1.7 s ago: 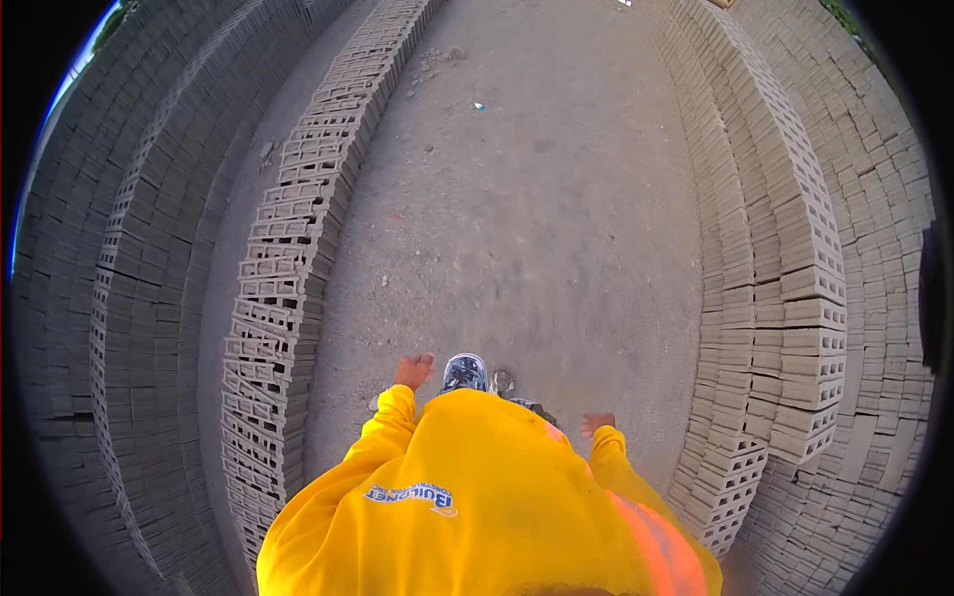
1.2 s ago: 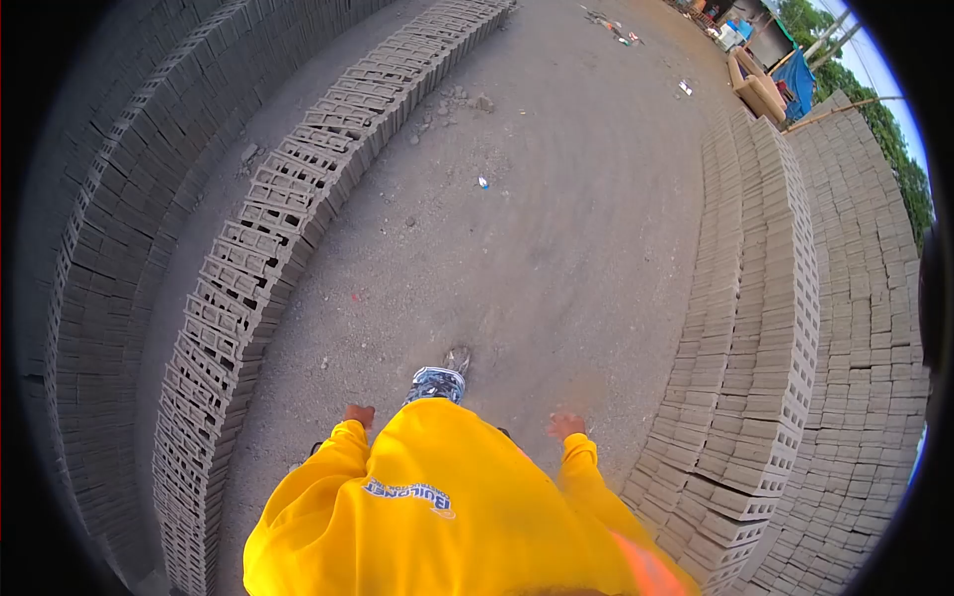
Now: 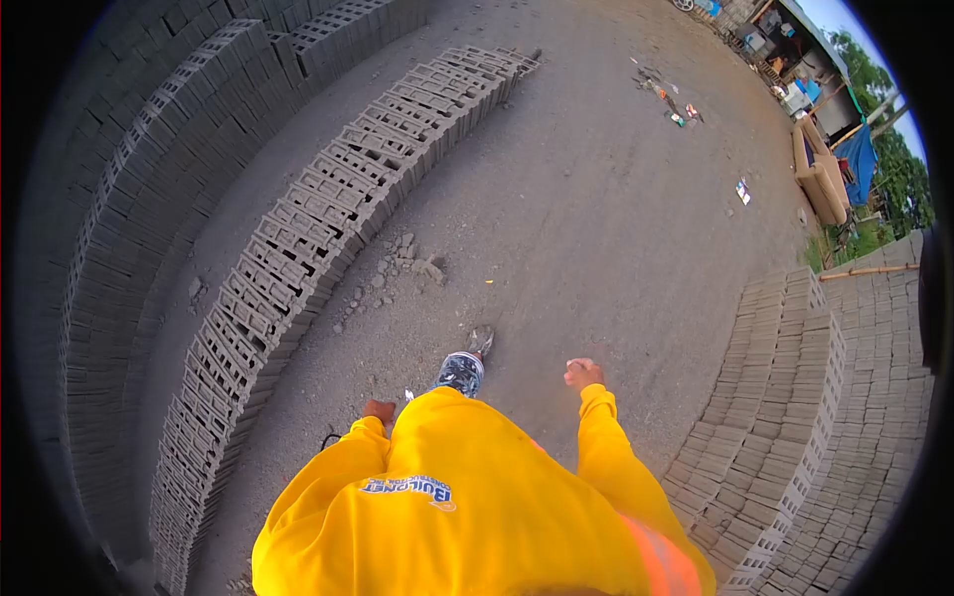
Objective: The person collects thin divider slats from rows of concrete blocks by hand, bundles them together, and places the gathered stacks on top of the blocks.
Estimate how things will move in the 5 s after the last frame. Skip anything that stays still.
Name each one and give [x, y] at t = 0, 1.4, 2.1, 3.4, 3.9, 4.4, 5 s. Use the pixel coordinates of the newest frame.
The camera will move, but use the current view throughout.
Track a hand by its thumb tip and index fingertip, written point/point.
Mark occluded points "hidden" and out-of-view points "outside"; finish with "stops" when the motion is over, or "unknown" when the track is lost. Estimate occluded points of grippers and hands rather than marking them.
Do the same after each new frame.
bundle of grey divider slats: [501, 63] [501, 63] [501, 63] [521, 61] [517, 62] [511, 62] [518, 41]
left hand: [392, 413]/[390, 409] [523, 73]/[522, 82] [536, 41]/[537, 50] [572, 69]/[577, 73] [578, 72]/[582, 76] [575, 75]/[580, 78] [552, 42]/[551, 45]
right hand: [571, 362]/[571, 363] [619, 74]/[620, 79] [577, 34]/[580, 38] [535, 68]/[530, 67] [528, 74]/[523, 72] [521, 73]/[519, 72] [531, 36]/[528, 36]

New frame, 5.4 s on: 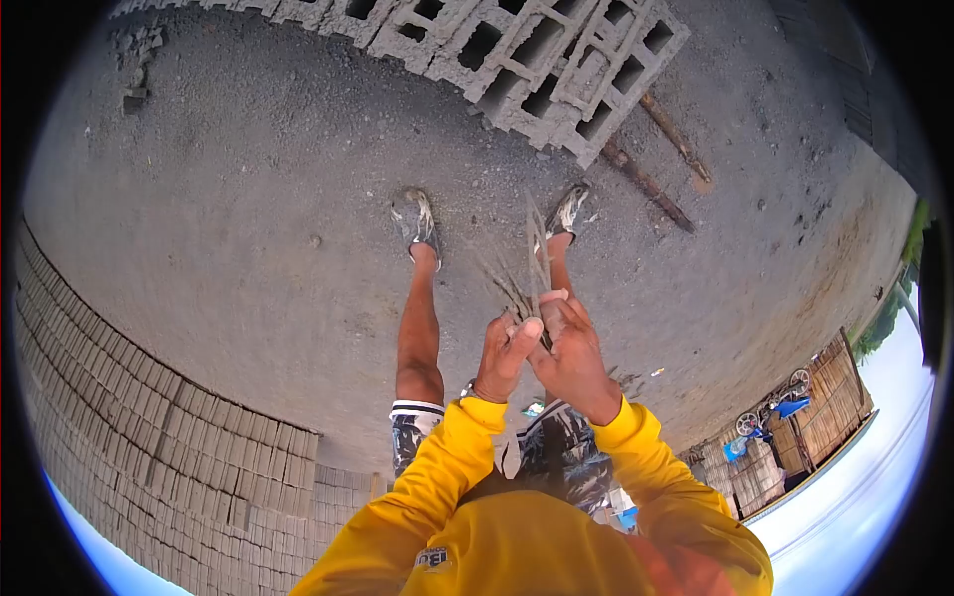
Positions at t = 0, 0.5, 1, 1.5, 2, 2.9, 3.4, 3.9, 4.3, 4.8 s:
bundle of grey divider slats: [525, 276] [341, 248] [329, 265] [256, 257] [229, 215] [226, 166] [206, 208] [209, 184] [192, 157] [199, 169]
left hand: [536, 326]/[550, 294] [365, 295]/[372, 288] [364, 315]/[378, 310] [284, 328]/[314, 304] [266, 265]/[278, 266] [250, 226]/[269, 232] [236, 248]/[252, 252] [227, 220]/[242, 221] [212, 198]/[228, 200] [224, 208]/[239, 211]
right hand: [523, 334]/[533, 301] [554, 107]/[577, 93] [489, 198]/[514, 181] [314, 329]/[314, 305] [508, 74]/[526, 57] outside outside [407, 16]/outside [417, 14]/[436, 2] outside

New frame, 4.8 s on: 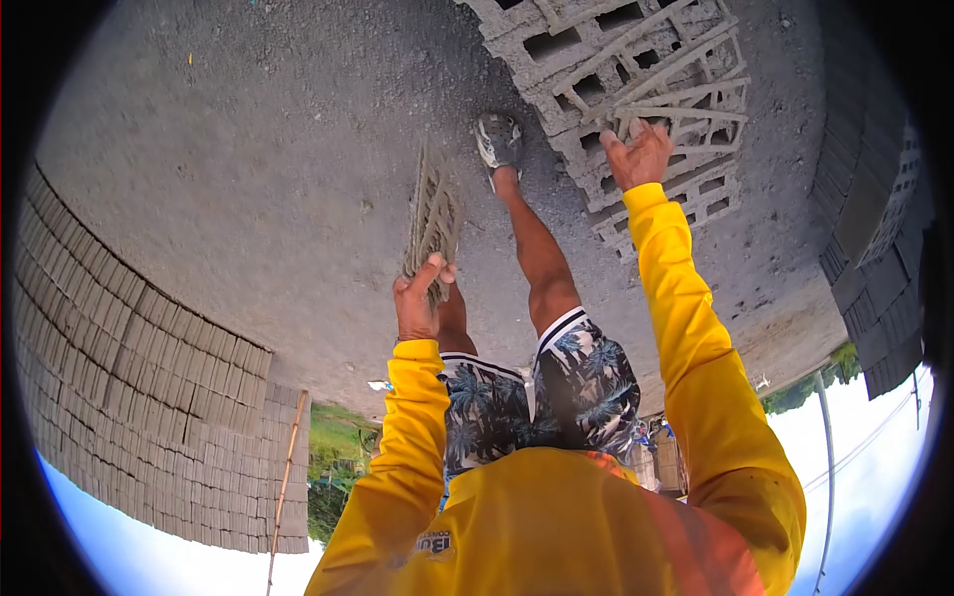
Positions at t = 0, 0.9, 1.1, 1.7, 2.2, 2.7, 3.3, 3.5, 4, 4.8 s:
bundle of grey divider slats: [432, 226] [434, 282] [361, 283] [227, 352] [373, 225] [242, 326] [275, 296] [224, 341] [485, 271] [504, 272]
bundle of grey divider slats: [671, 101] [826, 240] [740, 258] [792, 324] [638, 212] [790, 301] [703, 289] [782, 326] [555, 219] [522, 241]
left hand: [434, 259]/[441, 261] [409, 300]/[408, 294] [342, 301]/[342, 294] [251, 305]/[250, 305] [309, 263]/[308, 246] [270, 270]/[268, 269] [220, 327]/[219, 316] [211, 322]/[211, 321] [452, 270]/[448, 271] [501, 306]/[500, 284]
right hand: [606, 137]/[626, 136] [835, 310]/[831, 289] [788, 316]/[785, 310] [797, 313]/[800, 308] [683, 272]/[676, 265] [768, 258]/[769, 254] [741, 336]/[735, 328] [780, 324]/[778, 317] [523, 309]/[531, 279] [494, 315]/[506, 278]

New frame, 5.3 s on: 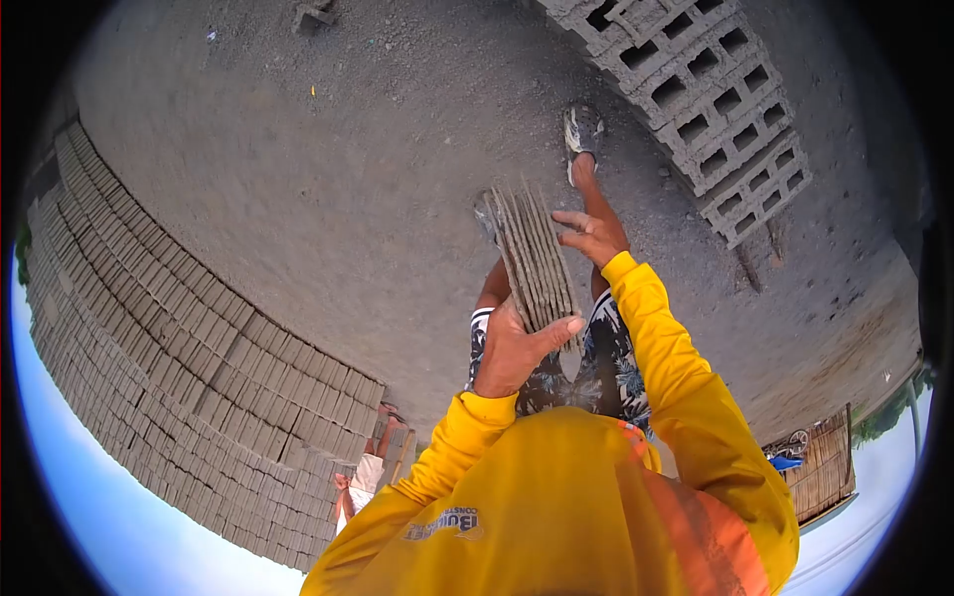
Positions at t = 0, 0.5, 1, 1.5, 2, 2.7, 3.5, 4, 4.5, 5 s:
bundle of grey divider slats: [535, 265] [724, 219] [741, 188] [740, 83] [725, 56] outside stops
bundle of grey divider slats: hidden hidden [659, 2] [659, 2] [659, 2] outside outside outside outside outside
left hand: [573, 321]/[562, 297] [772, 324]/[758, 260] [777, 303]/[759, 247] [683, 173]/[649, 151] [659, 133]/[652, 122] [581, 159]/[583, 165] [474, 125]/[486, 138] [459, 100]/[475, 112] [432, 79]/[450, 88] [336, 3]/[366, 2]
right hand: [563, 231]/[560, 228] [569, 242]/[566, 238] [580, 236]/[576, 233] [723, 119]/[723, 120] [716, 74]/[720, 74] [627, 24]/[635, 15] outside outside outside outside

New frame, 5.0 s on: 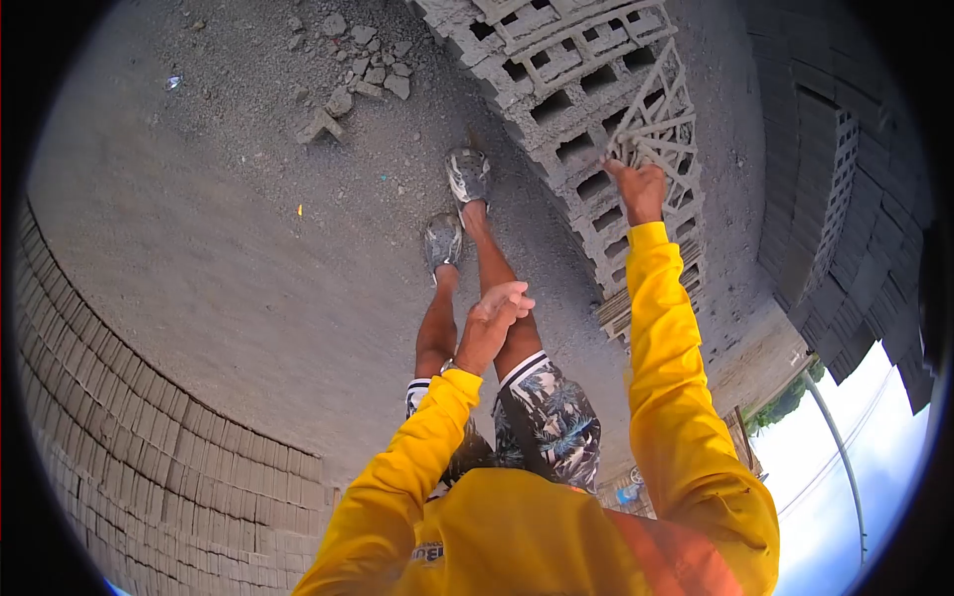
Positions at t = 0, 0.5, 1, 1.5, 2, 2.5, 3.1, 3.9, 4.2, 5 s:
bundle of grey divider slats: [656, 131] [722, 156] [319, 134] [351, 147] [358, 152] [364, 149] [354, 157] [334, 156] [319, 150] [331, 155]
bundle of grey divider slats: hidden [589, 31] [589, 31] [586, 33] [571, 11] [571, 15] [581, 43] outside outside outside
left hand: [515, 301]/[524, 291] [731, 253]/[689, 208] [300, 206]/[363, 183] [380, 186]/[386, 193] [399, 197]/[396, 205] [403, 193]/[402, 199] [392, 196]/[390, 201] [376, 191]/[378, 194] [359, 182]/[364, 187] [358, 194]/[362, 196]
right hand: [606, 165]/[627, 179] [714, 244]/[697, 222] [333, 273]/[360, 190] [520, 69]/[540, 64] [498, 20]/[514, 18] [492, 32]/[512, 24] [522, 100]/[540, 97] outside outside outside

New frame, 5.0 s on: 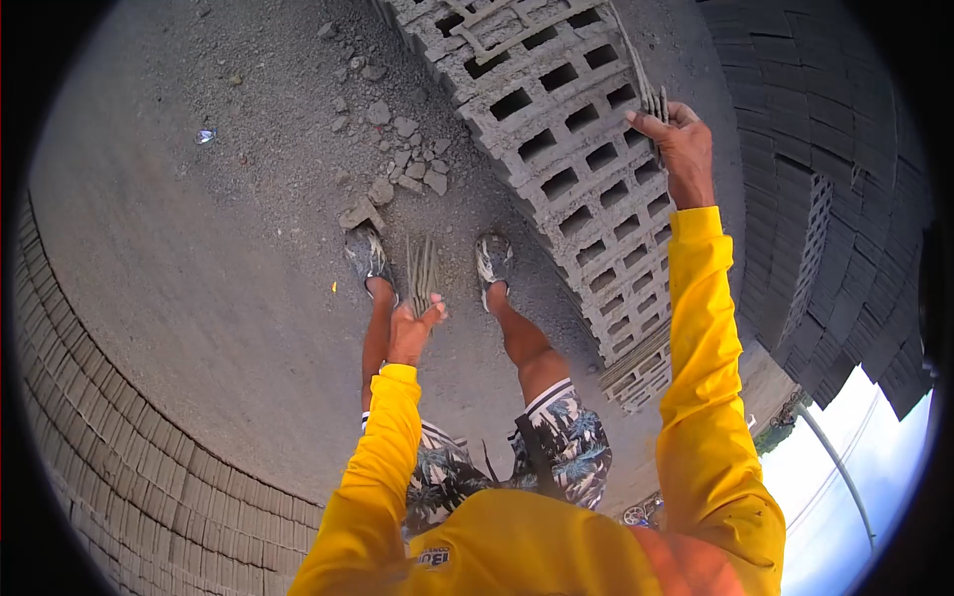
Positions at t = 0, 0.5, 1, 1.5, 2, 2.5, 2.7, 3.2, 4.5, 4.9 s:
bundle of grey divider slats: [420, 273] [401, 344] [253, 457] [442, 433] [261, 449] [487, 415] [419, 409] [317, 442] [506, 446] [478, 464]
bundle of grey divider slats: [641, 77] [757, 365] [655, 472] [575, 450] [663, 468] [547, 433] [621, 469] [685, 448] [614, 488] [550, 513]
left hand: [440, 305]/[438, 303] [389, 393]/[386, 382] [230, 462]/[231, 457] [456, 442]/[447, 428] [225, 473]/[223, 467] [485, 423]/[477, 417] [391, 435]/[382, 426] [346, 430]/[333, 432] [516, 458]/[511, 451] [498, 486]/[493, 465]
right hand: [633, 115]/[646, 111] [728, 331]/[711, 335] [687, 482]/[686, 474] [488, 438]/[504, 422] [672, 468]/[669, 460] [487, 437]/[496, 421] [589, 447]/[586, 437] [656, 418]/[657, 413] [540, 478]/[535, 462] [501, 476]/[502, 466]

